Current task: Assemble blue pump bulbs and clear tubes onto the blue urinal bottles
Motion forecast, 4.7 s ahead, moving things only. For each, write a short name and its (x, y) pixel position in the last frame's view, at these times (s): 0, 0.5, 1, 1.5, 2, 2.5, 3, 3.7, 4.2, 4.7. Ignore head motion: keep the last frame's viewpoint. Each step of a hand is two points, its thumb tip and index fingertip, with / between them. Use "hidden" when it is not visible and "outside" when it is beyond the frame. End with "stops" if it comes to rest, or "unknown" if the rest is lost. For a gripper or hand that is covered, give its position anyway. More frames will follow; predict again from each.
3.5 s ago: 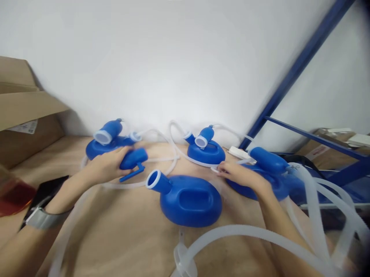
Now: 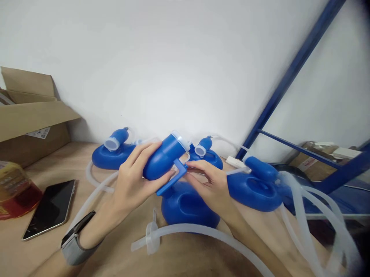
blue urinal bottle: (188, 208) (188, 208) (188, 208) (188, 208) (188, 205) (193, 205) (195, 200) (197, 199) (196, 199) (196, 202)
blue pump bulb with handle: (164, 158) (167, 160) (166, 161) (156, 153) (145, 173) (149, 172) (144, 173) stops
clear corrugated tube with cap: (211, 232) (211, 232) (211, 232) (211, 232) (211, 232) (211, 232) (244, 243) (200, 245) (98, 200) (86, 164)
left hand: (171, 165)/(163, 143) (175, 169)/(168, 144) (169, 170)/(167, 144) (161, 163)/(156, 141) (148, 173)/(149, 168) (156, 161)/(153, 163) (198, 257)/(205, 222) (160, 174)/(165, 155) (157, 171)/(162, 168) (163, 178)/(167, 171)
right hand: (185, 174)/(183, 167) (191, 171)/(184, 165) (193, 182)/(187, 170) (179, 182)/(168, 169) (183, 203)/(172, 183) (188, 216)/(177, 183) (187, 205)/(179, 175) (189, 203)/(181, 174) (188, 204)/(181, 175) (188, 209)/(179, 181)

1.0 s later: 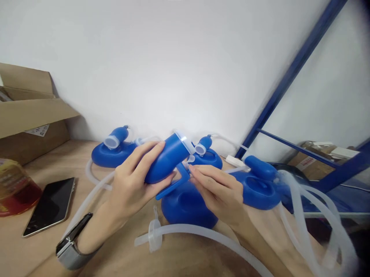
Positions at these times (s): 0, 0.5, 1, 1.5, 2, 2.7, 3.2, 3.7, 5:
blue urinal bottle: (187, 208) (187, 208) (187, 203) (192, 202) (195, 198) (197, 197) (195, 197) (195, 200) (193, 203)
blue pump bulb with handle: (166, 159) (156, 151) (144, 171) (148, 170) (144, 171) stops
clear corrugated tube with cap: (213, 234) (213, 234) (213, 234) (213, 234) (242, 240) (201, 242) (98, 198) (86, 162) (123, 129)
translucent white ring: (182, 143) (172, 141) hidden hidden hidden hidden hidden hidden hidden
translucent round lid: (187, 144) (176, 139) hidden hidden hidden hidden hidden hidden hidden
left hand: (169, 168)/(167, 142) (162, 161)/(156, 139) (148, 171)/(149, 166) (156, 160)/(153, 161) (197, 253)/(205, 219) (160, 172)/(166, 153) (157, 169)/(162, 167) (163, 176)/(166, 170) (165, 168)/(175, 168)
right hand: (193, 180)/(188, 168) (179, 180)/(168, 167) (182, 201)/(171, 181) (187, 214)/(177, 181) (186, 203)/(179, 174) (188, 201)/(181, 172) (188, 202)/(180, 173) (188, 206)/(178, 179) (183, 211)/(176, 181)

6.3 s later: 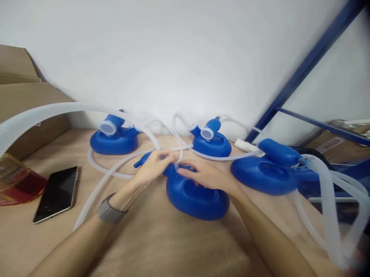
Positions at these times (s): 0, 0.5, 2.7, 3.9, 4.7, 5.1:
blue urinal bottle: (197, 195) (197, 193) (212, 194) stops
blue pump bulb with handle: (145, 158) (145, 158) hidden (265, 137) (211, 145) (228, 133)
clear corrugated tube with cap: (72, 107) (73, 102) (73, 137) (101, 174) (100, 173) (102, 183)
translucent white ring: hidden hidden hidden hidden (242, 136) (259, 129)
translucent round lid: hidden hidden hidden hidden (246, 136) (262, 129)
right hand: (177, 170)/(177, 167) (178, 169)/(178, 172) (189, 156)/(188, 151) (293, 124)/(262, 119) (233, 132)/(222, 126) (247, 120)/(235, 122)

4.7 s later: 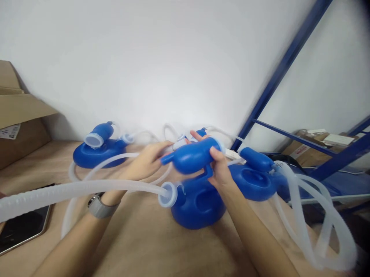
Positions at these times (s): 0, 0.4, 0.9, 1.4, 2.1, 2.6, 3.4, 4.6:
blue pump bulb with handle: (194, 156) (208, 144) (212, 144) (213, 149) (216, 162) (209, 158) (207, 157) (217, 151)
clear corrugated tube with cap: (81, 189) (83, 200) (81, 201) (80, 202) (73, 211) (75, 215) (73, 231) (95, 238)
translucent white ring: (219, 147) (234, 141) (238, 141) (239, 145) (250, 163) (238, 157) (236, 153) (249, 149)
translucent round lid: (222, 147) (236, 141) (240, 141) (241, 145) (254, 164) (241, 157) (241, 153) (253, 150)
left hand: (175, 155)/(180, 151) (167, 149)/(165, 152) (167, 147)/(170, 145) (174, 152)/(171, 153) (171, 152)/(175, 159) (175, 154)/(173, 154) (179, 153)/(176, 149) (177, 149)/(174, 171)
right hand: (210, 144)/(203, 138) (223, 133)/(215, 134) (222, 137)/(222, 131) (223, 147)/(226, 134) (220, 177)/(240, 153) (215, 165)/(226, 144) (215, 160)/(226, 139) (229, 154)/(235, 135)

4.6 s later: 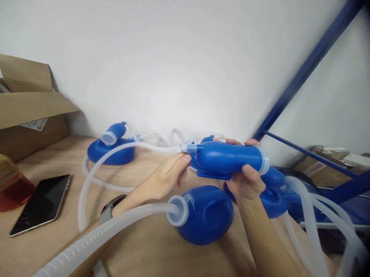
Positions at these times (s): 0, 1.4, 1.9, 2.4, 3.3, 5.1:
blue urinal bottle: (205, 215) (205, 215) (205, 215) (197, 215) (216, 195) hidden
blue pump bulb with handle: (228, 158) (227, 166) (238, 215) (210, 194) (218, 172) hidden
clear corrugated tube with cap: (110, 228) (114, 226) (118, 233) (105, 210) (114, 177) (17, 105)
translucent white ring: (261, 160) (263, 166) (272, 237) (227, 216) (225, 184) hidden
translucent round lid: (266, 162) (268, 167) (277, 239) (229, 219) (227, 188) hidden
blue urinal bottle: (111, 152) (111, 152) (111, 152) (111, 152) (116, 150) (74, 162)
blue pump bulb with handle: (116, 132) (116, 132) (116, 132) (116, 132) (117, 131) (99, 112)
clear corrugated tube with cap: (98, 183) (98, 183) (98, 183) (98, 183) (134, 190) hidden
translucent round lid: (108, 138) (108, 138) (108, 138) (108, 138) (111, 138) (101, 142)
left hand: (189, 153)/(183, 174) (185, 165)/(186, 163) (203, 185)/(211, 183) (184, 166)/(190, 166) (123, 152)/(107, 136) (104, 144)/(106, 126)
right hand: (241, 163)/(247, 145) (239, 183)/(238, 151) (278, 243)/(232, 187) (233, 218)/(192, 170) (219, 171)/(216, 153) (162, 142)/(165, 140)

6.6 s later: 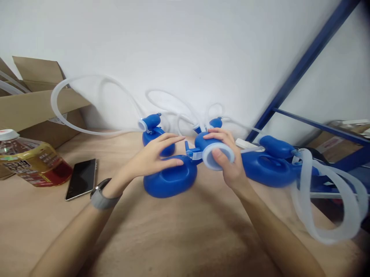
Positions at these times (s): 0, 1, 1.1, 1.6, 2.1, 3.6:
blue urinal bottle: (171, 177) (167, 186) stops
blue pump bulb with handle: (212, 146) (194, 159) (195, 156) (194, 157) (202, 149) (212, 143)
clear corrugated tube with cap: (165, 92) (188, 95) (187, 95) (190, 92) (188, 99) (194, 114)
translucent round lid: (218, 157) (184, 170) (185, 165) (183, 168) (186, 150) hidden
translucent white ring: (218, 153) (187, 167) (188, 163) (187, 166) (195, 150) (159, 147)
left hand: (183, 165)/(187, 142) (175, 154)/(170, 161) (176, 159)/(166, 166) (185, 166)/(175, 164) (181, 144)/(160, 160) (162, 157)/(151, 161)
right hand: (207, 149)/(201, 141) (190, 162)/(187, 150) (192, 159)/(189, 146) (188, 160)/(184, 149) (198, 154)/(198, 136) (208, 146)/(204, 130)

